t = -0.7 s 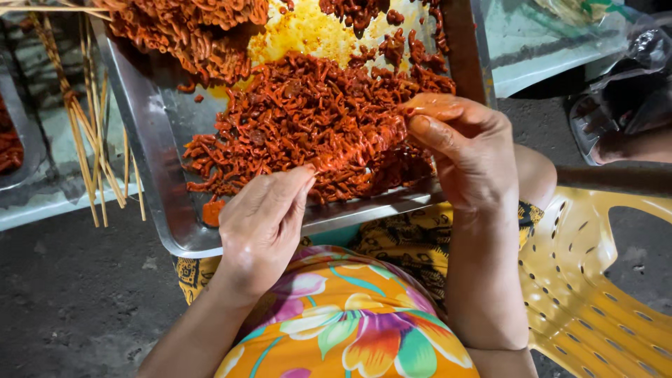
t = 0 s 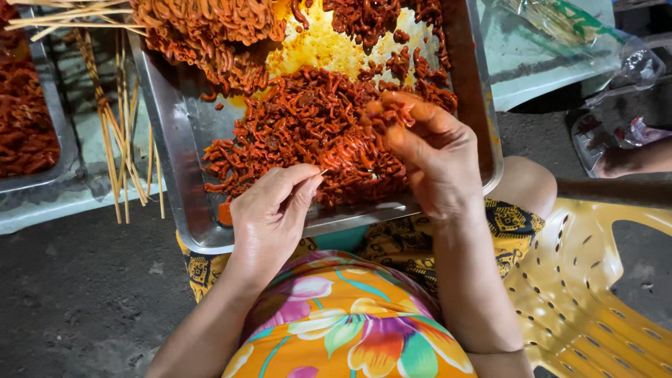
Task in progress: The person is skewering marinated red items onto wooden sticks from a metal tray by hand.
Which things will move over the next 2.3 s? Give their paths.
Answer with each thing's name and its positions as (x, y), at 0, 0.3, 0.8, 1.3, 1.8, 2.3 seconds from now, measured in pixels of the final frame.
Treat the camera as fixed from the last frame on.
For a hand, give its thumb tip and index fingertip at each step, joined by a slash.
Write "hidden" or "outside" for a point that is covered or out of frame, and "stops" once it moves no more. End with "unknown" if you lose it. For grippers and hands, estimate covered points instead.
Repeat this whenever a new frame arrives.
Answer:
wooden skewer loaded with red marinated meat: (359, 142) (358, 142) (303, 76) outside outside (332, 31)
left hand: (318, 180)/(313, 169) (320, 179)/(315, 170) (252, 129)/(249, 120) outside (149, 34)/(140, 22) (254, 123)/(259, 108)
right hand: (394, 139)/(401, 99) (396, 131)/(401, 102) (420, 158)/(427, 138) (414, 161)/(421, 143) (411, 168)/(411, 155) (360, 154)/(353, 122)

